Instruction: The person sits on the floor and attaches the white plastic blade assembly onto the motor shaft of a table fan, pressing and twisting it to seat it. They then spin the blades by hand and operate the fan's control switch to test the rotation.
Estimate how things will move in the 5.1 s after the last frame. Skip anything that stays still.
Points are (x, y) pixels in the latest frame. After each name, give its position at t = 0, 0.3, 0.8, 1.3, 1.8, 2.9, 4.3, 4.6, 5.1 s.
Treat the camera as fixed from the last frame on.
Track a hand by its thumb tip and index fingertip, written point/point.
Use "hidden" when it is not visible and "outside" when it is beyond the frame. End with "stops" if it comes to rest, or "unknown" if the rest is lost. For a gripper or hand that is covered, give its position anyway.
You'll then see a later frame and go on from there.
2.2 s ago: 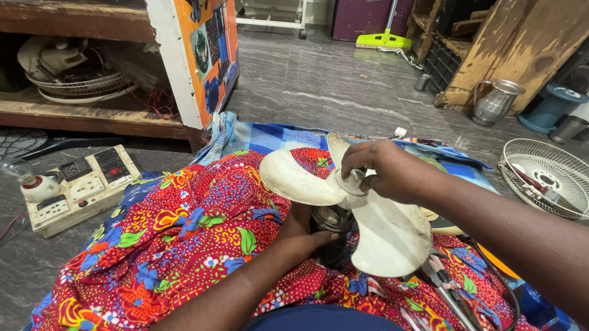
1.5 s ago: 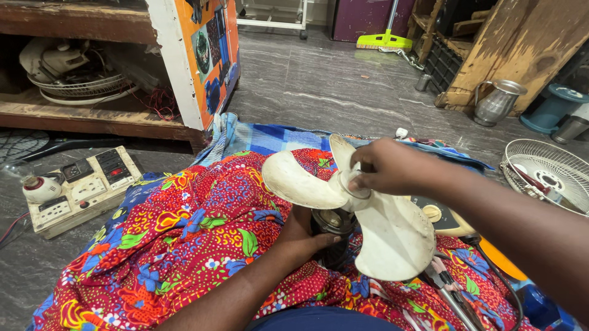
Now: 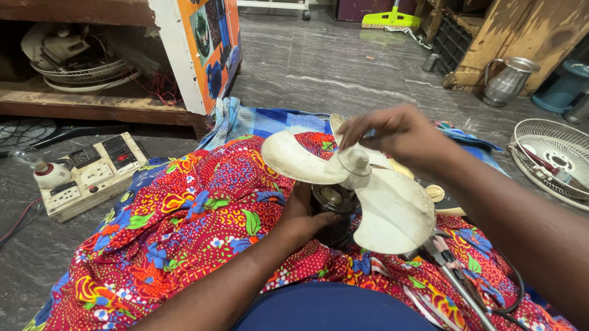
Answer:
white three-blade fan propeller: (359, 188) (359, 185) (356, 188) (353, 189) (349, 187) (353, 202) (354, 199) (353, 195) (352, 193)
white blade lock nut: (357, 160) (356, 160) (352, 162) (349, 164) (343, 164) (346, 174) (350, 172) stops
left hand: (338, 219)/(323, 173) (341, 218)/(326, 169) (313, 185)/(319, 177) (310, 195)/(309, 195) (303, 197)/(307, 195) (308, 211)/(310, 208) (308, 210)/(313, 206) (305, 207)/(312, 201) (308, 205)/(311, 201)
right hand: (356, 147)/(342, 144) (361, 133)/(346, 128) (347, 162)/(364, 162) (345, 162)/(362, 169) (337, 162)/(345, 164) (340, 167)/(349, 174) (350, 187)/(359, 174) (339, 173)/(358, 167) (348, 182)/(343, 163)

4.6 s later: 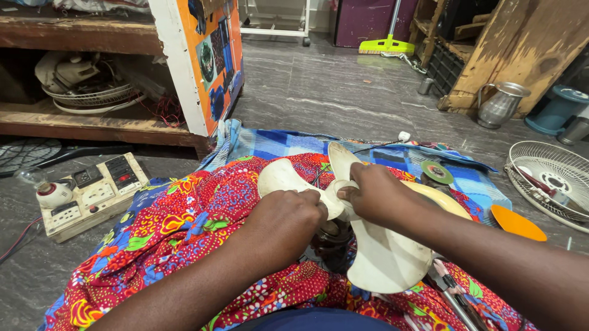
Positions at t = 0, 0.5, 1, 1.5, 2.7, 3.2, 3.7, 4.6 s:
right hand: (338, 193)/(357, 187) (347, 202)/(342, 184) (366, 202)/(354, 195) (360, 201)/(354, 195) (353, 196)/(349, 186) (341, 188)/(353, 180) (344, 187)/(365, 190) (342, 187)/(355, 183)

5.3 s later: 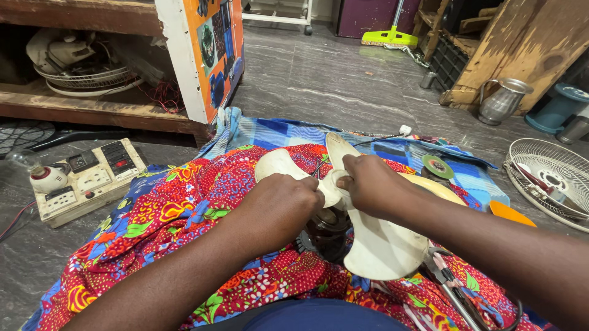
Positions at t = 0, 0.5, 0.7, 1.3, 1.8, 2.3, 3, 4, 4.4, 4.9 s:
right hand: (338, 182)/(353, 179) (344, 182)/(355, 174) (338, 179)/(354, 173) (339, 185)/(360, 185) (355, 188)/(348, 180) (334, 184)/(358, 178) (354, 196)/(345, 179) (337, 188)/(352, 178) (355, 191)/(342, 182) (337, 188)/(351, 179)

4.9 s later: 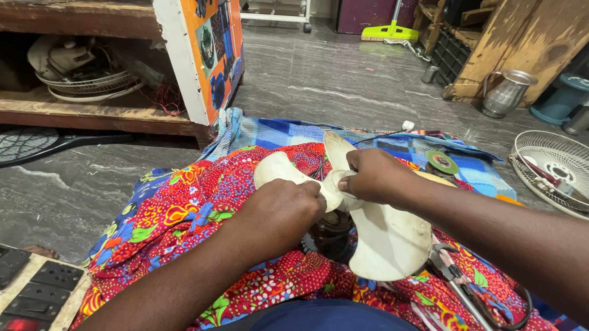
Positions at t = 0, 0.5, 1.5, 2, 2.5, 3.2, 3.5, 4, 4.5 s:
white three-blade fan propeller: (352, 205) (347, 202) (344, 201) (342, 201) (344, 202) (342, 202) (340, 201) (340, 203) (336, 188)
white blade lock nut: (342, 181) (342, 179) (339, 178) (343, 178) (345, 177) (345, 179) (342, 179) (340, 179) (336, 168)
left hand: (304, 218)/(306, 217) (301, 217)/(302, 214) (298, 215)/(301, 212) (296, 220)/(303, 215) (297, 218)/(303, 215) (298, 219)/(302, 215) (296, 219)/(301, 216) (300, 221)/(302, 216) (278, 178)/(279, 127)
right hand: (341, 186)/(354, 177) (343, 190)/(348, 175) (346, 185)/(337, 171) (336, 184)/(349, 177) (338, 182)/(347, 167) (344, 188)/(335, 170) (336, 182)/(355, 179) (345, 183)/(338, 166) (382, 197)/(383, 196)

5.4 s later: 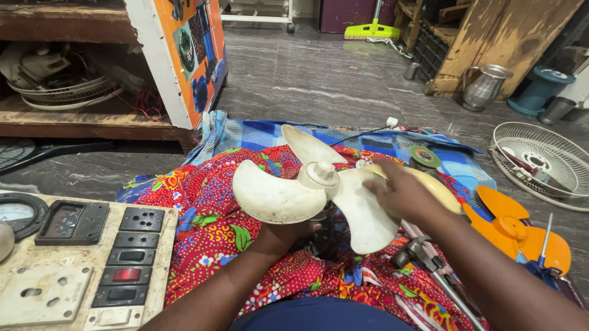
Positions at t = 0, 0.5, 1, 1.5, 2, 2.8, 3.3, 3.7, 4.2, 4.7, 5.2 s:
white three-blade fan propeller: (322, 188) (317, 191) (316, 189) (316, 191) (314, 193) (316, 190) (313, 188) (318, 190) (320, 192) (338, 217) (406, 245)
white blade lock nut: (323, 170) (321, 171) (324, 171) (319, 170) (319, 172) (318, 171) (319, 172) (320, 172) (324, 174) (346, 201) (427, 238)
black fan motor: (318, 230) (297, 188) (318, 246) (295, 206) (291, 204) (308, 224) (306, 228) (300, 209) (320, 230) (316, 241) (334, 250)
left hand: (320, 227)/(319, 202) (321, 219)/(306, 180) (321, 227)/(313, 191) (301, 204)/(294, 182) (306, 211)/(300, 188) (313, 229)/(308, 198) (311, 223)/(296, 183) (308, 224)/(295, 181) (319, 231)/(317, 202) (319, 256)/(318, 218) (304, 220)/(308, 205)
right hand: (365, 184)/(374, 161) (372, 178)/(364, 181) (346, 179)/(345, 165) (351, 164)/(360, 149) (334, 201)/(357, 209) (355, 174)/(358, 172) (314, 221)/(329, 239) (334, 176)/(339, 178) (347, 160)/(350, 141) (375, 224)/(378, 225) (445, 248)/(440, 254)

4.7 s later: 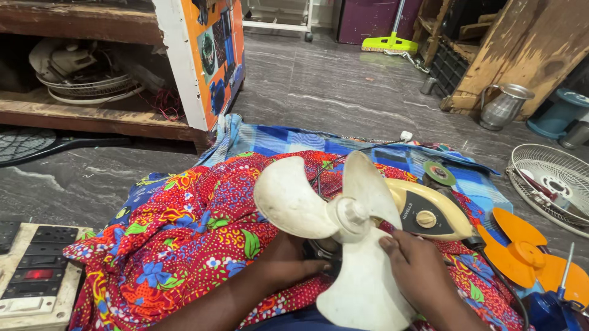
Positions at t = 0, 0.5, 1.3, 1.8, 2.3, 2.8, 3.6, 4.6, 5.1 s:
white three-blade fan propeller: (345, 229) (413, 263) (371, 245) (372, 241) (346, 214) (329, 211) (328, 208) (321, 186) (337, 192)
white blade lock nut: (355, 213) (436, 257) (384, 234) (384, 226) (354, 194) (332, 190) (334, 190) (325, 165) (342, 169)
black fan motor: (323, 252) (339, 263) (343, 282) (336, 266) (316, 234) (303, 230) (311, 228) (312, 239) (313, 202)
black power cord with white plug: (341, 156) (341, 156) (339, 157) (324, 157) (201, 191) (143, 254) (117, 290) stops
left hand: (324, 267)/(325, 228) (310, 229)/(315, 214) (342, 269)/(349, 245) (287, 248)/(303, 236) (138, 180)/(126, 158) (103, 284)/(109, 261) (325, 240)/(310, 196) (312, 201)/(299, 184) (330, 216)/(312, 186)
right hand: (384, 239)/(386, 240) (455, 269)/(449, 275) (412, 246)/(407, 254) (410, 237)/(404, 254) (380, 213)/(386, 235) (361, 213)/(367, 230) (324, 257)/(323, 264) (352, 190)/(355, 200) (371, 201)/(367, 208)

